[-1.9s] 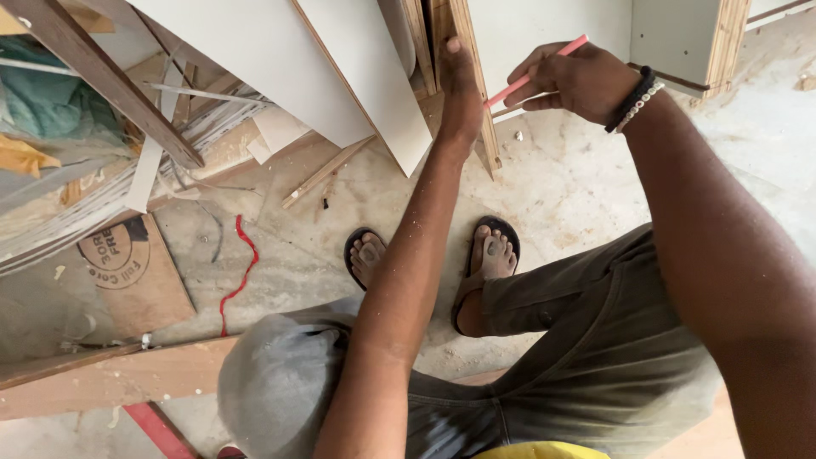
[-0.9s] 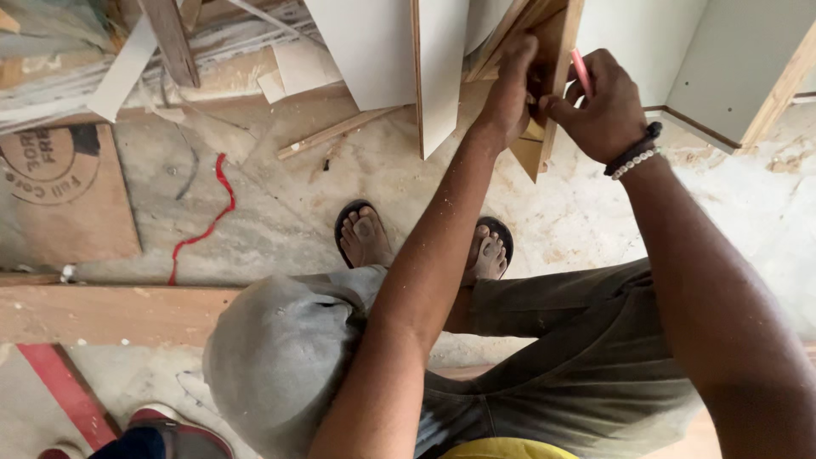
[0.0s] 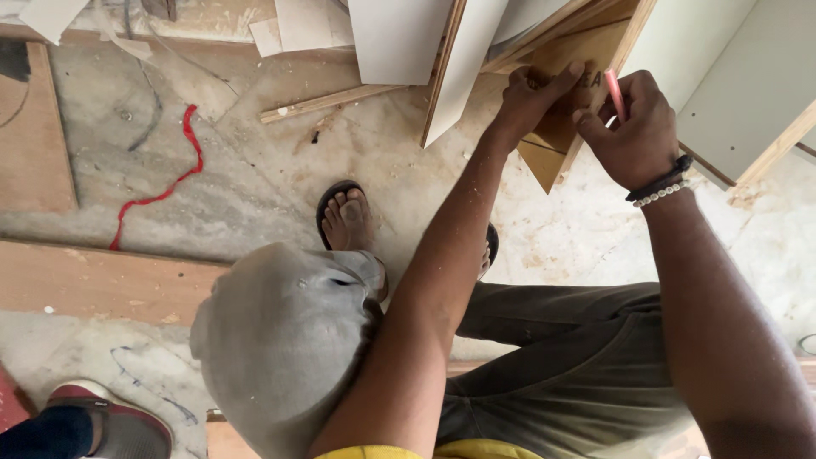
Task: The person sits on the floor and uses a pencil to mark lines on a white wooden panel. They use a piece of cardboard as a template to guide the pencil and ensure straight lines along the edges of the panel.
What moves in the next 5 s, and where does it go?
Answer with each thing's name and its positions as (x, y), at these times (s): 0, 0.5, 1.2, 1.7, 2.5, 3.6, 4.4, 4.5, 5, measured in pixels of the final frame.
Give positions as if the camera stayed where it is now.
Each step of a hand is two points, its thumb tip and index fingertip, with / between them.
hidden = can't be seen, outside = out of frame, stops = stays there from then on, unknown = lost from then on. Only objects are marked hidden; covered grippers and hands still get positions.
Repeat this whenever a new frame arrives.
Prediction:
red pencil: (617, 99) (608, 116) (538, 146) (485, 194) (478, 190) (528, 139) (585, 150) (587, 146) (599, 139)
white laminate offcut with brown printed back: (571, 92) (581, 90) (529, 118) (489, 106) (481, 103) (547, 90) (575, 106) (575, 101) (575, 97)
left hand: (574, 76)/(536, 79) (589, 82)/(548, 79) (529, 73)/(546, 88) (443, 80)/(483, 95) (441, 87)/(467, 98) (534, 54)/(555, 70) (566, 82)/(551, 95) (561, 85)/(550, 95) (566, 79)/(547, 89)
right hand: (580, 115)/(618, 105) (573, 124)/(611, 141) (511, 176)/(532, 139) (475, 222)/(475, 138) (474, 218)/(470, 143) (504, 158)/(555, 105) (562, 145)/(583, 170) (564, 141)/(585, 168) (573, 136)/(588, 158)

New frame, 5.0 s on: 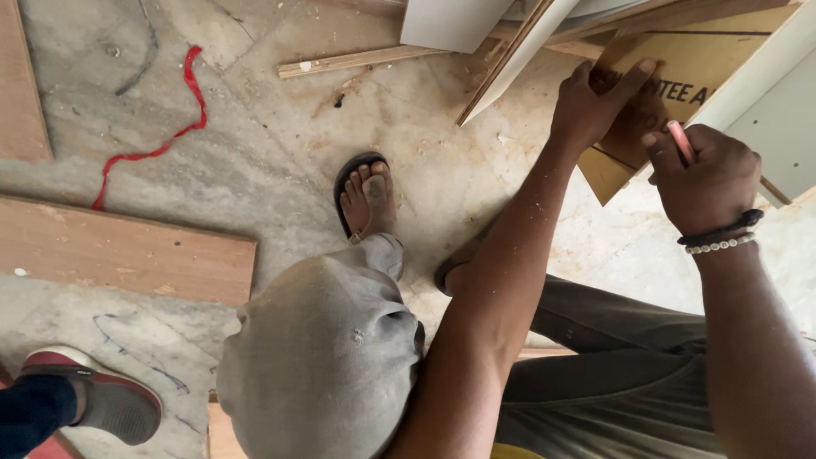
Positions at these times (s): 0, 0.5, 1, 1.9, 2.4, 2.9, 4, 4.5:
red pencil: (683, 145) (677, 147) (673, 151) (675, 146) (674, 146) (673, 146) (677, 143) (703, 131)
left hand: (650, 70)/(612, 76) (657, 58)/(614, 73) (663, 52)/(625, 78) (660, 59)/(618, 31) (660, 60)/(618, 27) (656, 60)/(621, 28) (667, 69)/(627, 26) (679, 89)/(637, 31)
right hand: (653, 138)/(664, 164) (643, 145)/(658, 169) (637, 152)/(657, 178) (638, 148)/(654, 166) (638, 146)/(652, 165) (636, 146)/(651, 165) (650, 142)/(659, 167) (671, 127)/(680, 152)

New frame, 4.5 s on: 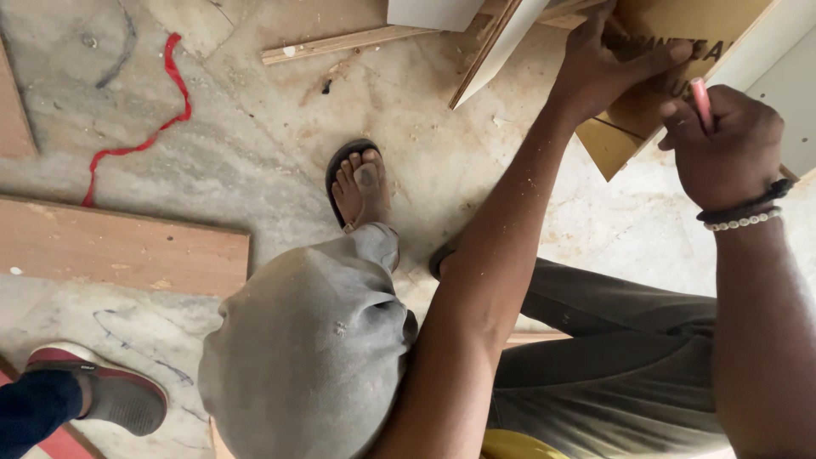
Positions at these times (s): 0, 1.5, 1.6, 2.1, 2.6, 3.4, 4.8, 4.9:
red pencil: (704, 107) (703, 101) (703, 102) (698, 101) (700, 104) (699, 106) (730, 95) (731, 94)
white laminate offcut with brown printed back: (666, 61) (650, 63) stops
left hand: (679, 63)/(636, 1) (639, 68)/(577, 34) (636, 73)/(591, 45) (634, 72)/(600, 47) (627, 76)/(598, 50) (631, 98)/(602, 33) (642, 90)/(623, 64) (641, 89)/(600, 55)
right hand: (670, 104)/(679, 131) (676, 104)/(684, 133) (677, 106)/(684, 132) (670, 103)/(682, 130) (667, 103)/(686, 137) (667, 103)/(683, 136) (675, 113)/(696, 122) (674, 113)/(695, 119)

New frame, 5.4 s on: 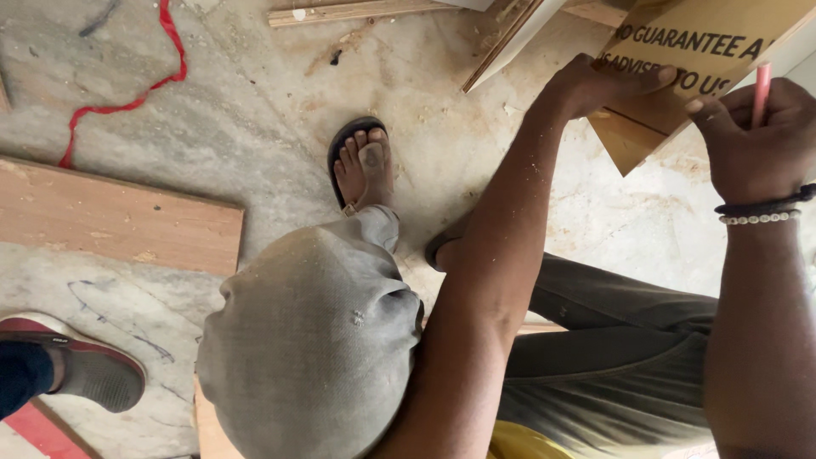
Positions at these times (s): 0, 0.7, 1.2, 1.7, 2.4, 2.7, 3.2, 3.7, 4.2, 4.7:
left hand: (667, 87)/(643, 72) (662, 90)/(635, 77) (665, 88)/(641, 75) (667, 87)/(637, 80) (663, 86)/(597, 66) (664, 86)/(597, 67) (665, 83)/(605, 61) (665, 85)/(638, 61) (673, 84)/(635, 8) (671, 85)/(639, 11)

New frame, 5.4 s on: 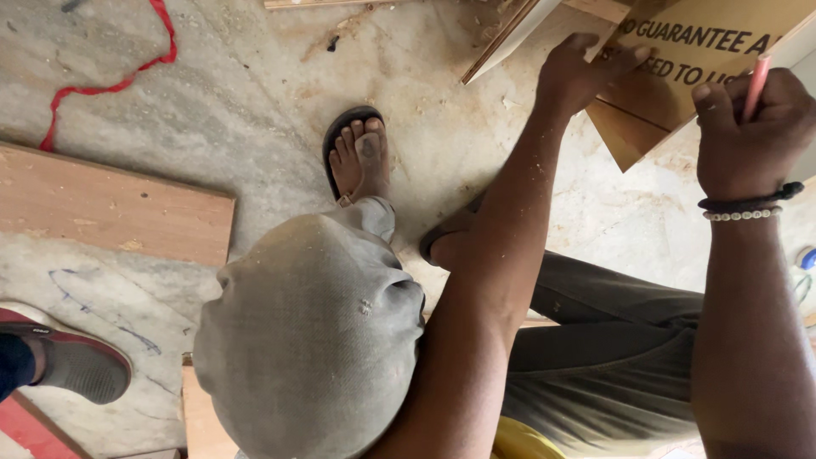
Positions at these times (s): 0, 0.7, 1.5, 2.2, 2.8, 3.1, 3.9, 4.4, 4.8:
red pencil: (755, 89) (757, 89) (756, 89) (755, 90) (756, 90) (732, 80) (698, 58) (679, 46) (740, 74)
white laminate offcut with brown printed back: (678, 54) (678, 54) (678, 53) (678, 53) (677, 54) (652, 73) hidden hidden (692, 53)
left hand: (643, 57)/(603, 41) (645, 57)/(607, 89) (639, 57)/(616, 81) (633, 56)/(596, 98) (635, 55)/(610, 64) (628, 70)/(613, 63) (635, 89)/(629, 61) (583, 91)/(597, 22) (653, 122)/(637, 9)
right hand: (712, 106)/(726, 124) (712, 107)/(726, 117) (713, 106)/(726, 120) (712, 108)/(728, 116) (711, 109)/(724, 118) (721, 95)/(713, 57) (666, 68)/(670, 40) (642, 87)/(661, 43) (703, 82)/(714, 102)

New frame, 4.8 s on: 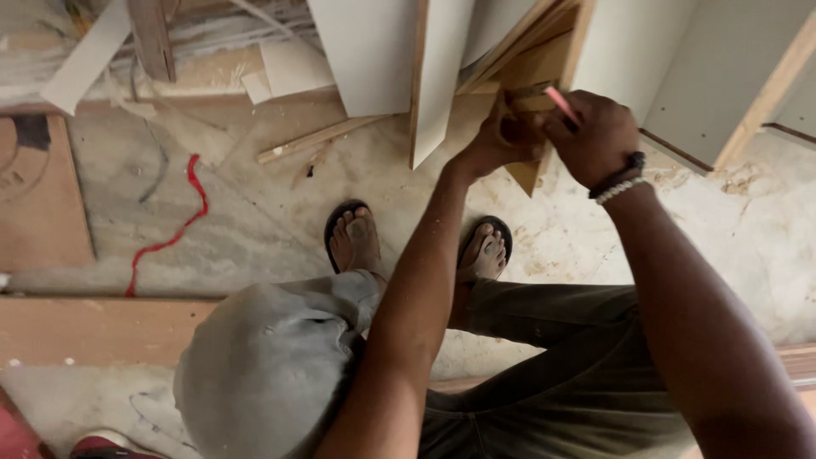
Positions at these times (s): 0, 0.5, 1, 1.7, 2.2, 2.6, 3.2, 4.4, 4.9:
red pencil: (564, 106) (573, 102) stops
left hand: (540, 156)/(499, 86) (554, 154)/(505, 84) (548, 146)/(514, 82) (544, 141)/(507, 87) (542, 138)/(507, 83) (544, 139)/(508, 84) (544, 138)/(509, 83) (533, 127)/(494, 109) (528, 129)/(521, 131)
right hand: (540, 120)/(560, 129) (553, 114)/(573, 128) (550, 115)/(577, 132) (556, 114)/(577, 131) (554, 127)/(580, 133) (557, 125)/(578, 129) (559, 125)/(582, 132) (547, 121)/(567, 128) (550, 122)/(572, 131)

